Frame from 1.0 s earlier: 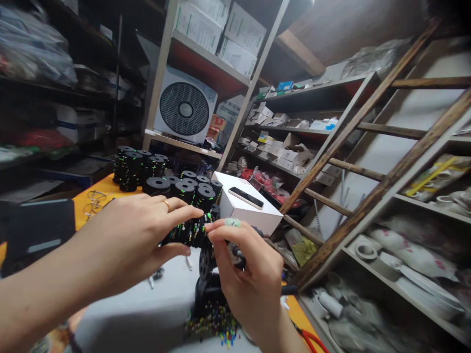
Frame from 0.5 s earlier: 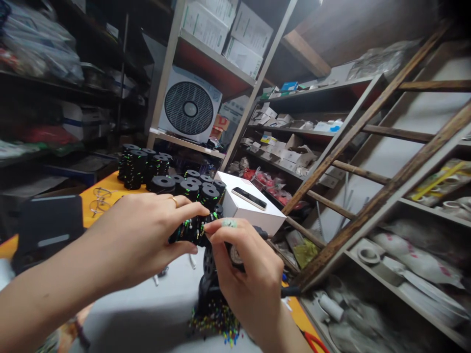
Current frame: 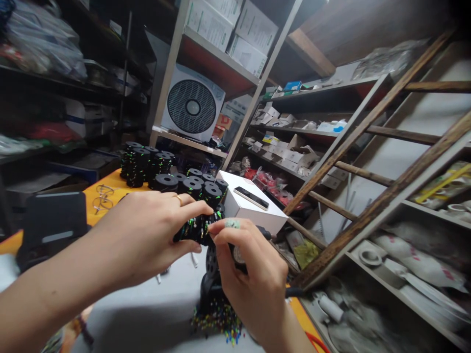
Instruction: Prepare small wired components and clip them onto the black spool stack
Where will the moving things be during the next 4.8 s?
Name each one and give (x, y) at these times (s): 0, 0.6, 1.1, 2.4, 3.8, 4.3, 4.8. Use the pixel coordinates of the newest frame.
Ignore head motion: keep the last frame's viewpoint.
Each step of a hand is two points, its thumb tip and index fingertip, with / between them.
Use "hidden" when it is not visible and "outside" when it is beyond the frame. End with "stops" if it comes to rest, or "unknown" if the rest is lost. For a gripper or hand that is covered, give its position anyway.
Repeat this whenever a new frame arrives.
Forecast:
small beaded wire component: hidden hidden hidden hidden hidden (230, 249) (222, 231)
right hand: (226, 235)/(212, 249) (224, 235)/(213, 249) (231, 242)/(216, 261) (224, 259)/(206, 242) (211, 336)/(206, 333) (244, 253)/(244, 255) (235, 237)/(235, 243)

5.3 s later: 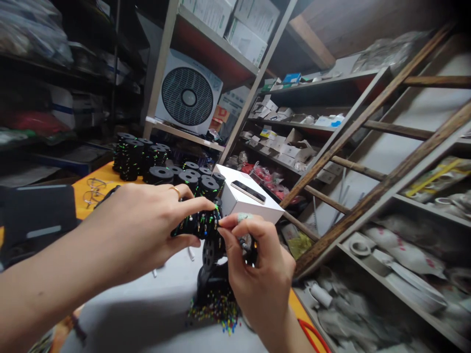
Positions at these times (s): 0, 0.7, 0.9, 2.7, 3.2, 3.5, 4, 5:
black spool stack with colored beads: (195, 224) (197, 224) (197, 224) (172, 220) (164, 221) (163, 221) (164, 221) (169, 219)
small beaded wire component: hidden hidden hidden (176, 313) (171, 214) (170, 214) (169, 226) (171, 222)
left hand: (188, 234)/(207, 211) (196, 235)/(209, 210) (196, 234)/(207, 209) (144, 228)/(173, 197) (157, 241)/(175, 205) (159, 241)/(177, 203) stops
right hand: (230, 231)/(231, 242) (228, 237)/(215, 256) (222, 242)/(210, 251) (177, 310)/(168, 317) (184, 212)/(169, 216) (183, 214)/(169, 217) (185, 225)/(167, 229) (184, 252)/(164, 234)

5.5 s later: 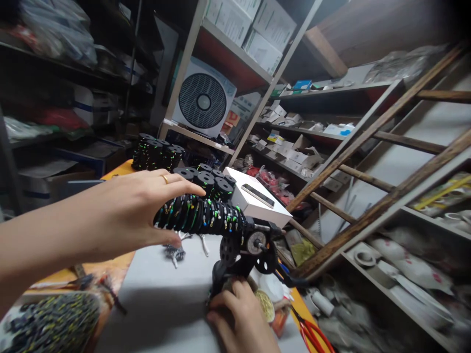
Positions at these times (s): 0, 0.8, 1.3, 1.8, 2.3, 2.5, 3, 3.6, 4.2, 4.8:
black spool stack with colored beads: (197, 215) (178, 214) (173, 214) (175, 212) (175, 212) (175, 213) (192, 214) (193, 214) (181, 212) (170, 212)
small beaded wire component: hidden (185, 213) (177, 209) (181, 220) (178, 224) (178, 222) hidden hidden hidden hidden
small beaded wire component: hidden hidden hidden hidden hidden hidden hidden hidden (185, 220) (169, 209)
left hand: (178, 234)/(203, 196) (172, 229)/(187, 198) (175, 231)/(188, 200) (176, 230)/(189, 197) (177, 228)/(190, 198) (174, 229)/(189, 199) (169, 222)/(186, 192) (165, 224)/(177, 191) (172, 229)/(180, 197) (169, 228)/(181, 196)
right hand: (220, 312)/(213, 312) (198, 217)/(187, 220) (187, 207)/(177, 210) (193, 217)/(180, 222) (194, 224)/(176, 224) (190, 228)/(174, 224) (217, 296)/(201, 300) (219, 306)/(207, 308) (202, 227)/(189, 229) (187, 212)/(172, 215)

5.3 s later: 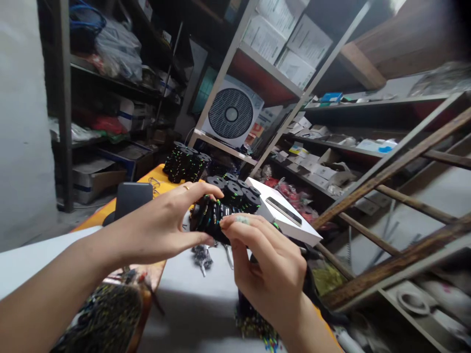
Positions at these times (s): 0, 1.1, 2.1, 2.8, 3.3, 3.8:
black spool stack with colored beads: (214, 217) (217, 215) (233, 226) (236, 226) (214, 220) (209, 216)
small beaded wire component: hidden hidden hidden (213, 328) (221, 221) (213, 226)
left hand: (209, 233)/(222, 197) (213, 233)/(222, 197) (209, 235)/(219, 209) (210, 237)/(215, 206) (208, 234)/(216, 204) (208, 234)/(216, 198)
right hand: (241, 236)/(219, 238) (231, 243)/(217, 229) (255, 332)/(243, 335) (231, 328)/(216, 342) (233, 224)/(228, 229) (229, 233)/(215, 245)

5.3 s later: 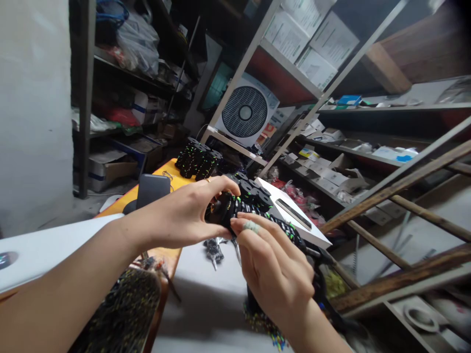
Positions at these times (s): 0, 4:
black spool stack with colored beads: (230, 209) (256, 224)
left hand: (225, 225)/(237, 199) (240, 233)/(257, 209)
right hand: (242, 238)/(230, 238) (303, 251)/(316, 254)

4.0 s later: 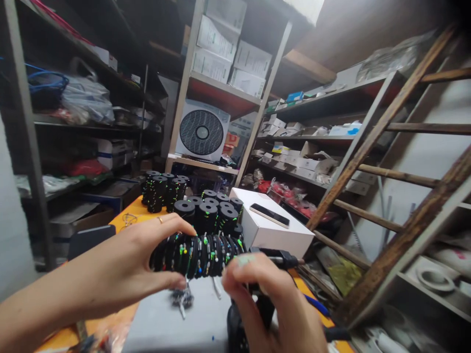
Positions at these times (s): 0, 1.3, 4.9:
black spool stack with colored beads: (197, 255) (181, 257) (183, 254)
left hand: (181, 271)/(195, 236) (187, 273)/(198, 240) (134, 239)/(149, 236)
right hand: (234, 275)/(225, 282) (204, 255)/(190, 279) (208, 285)/(189, 284)

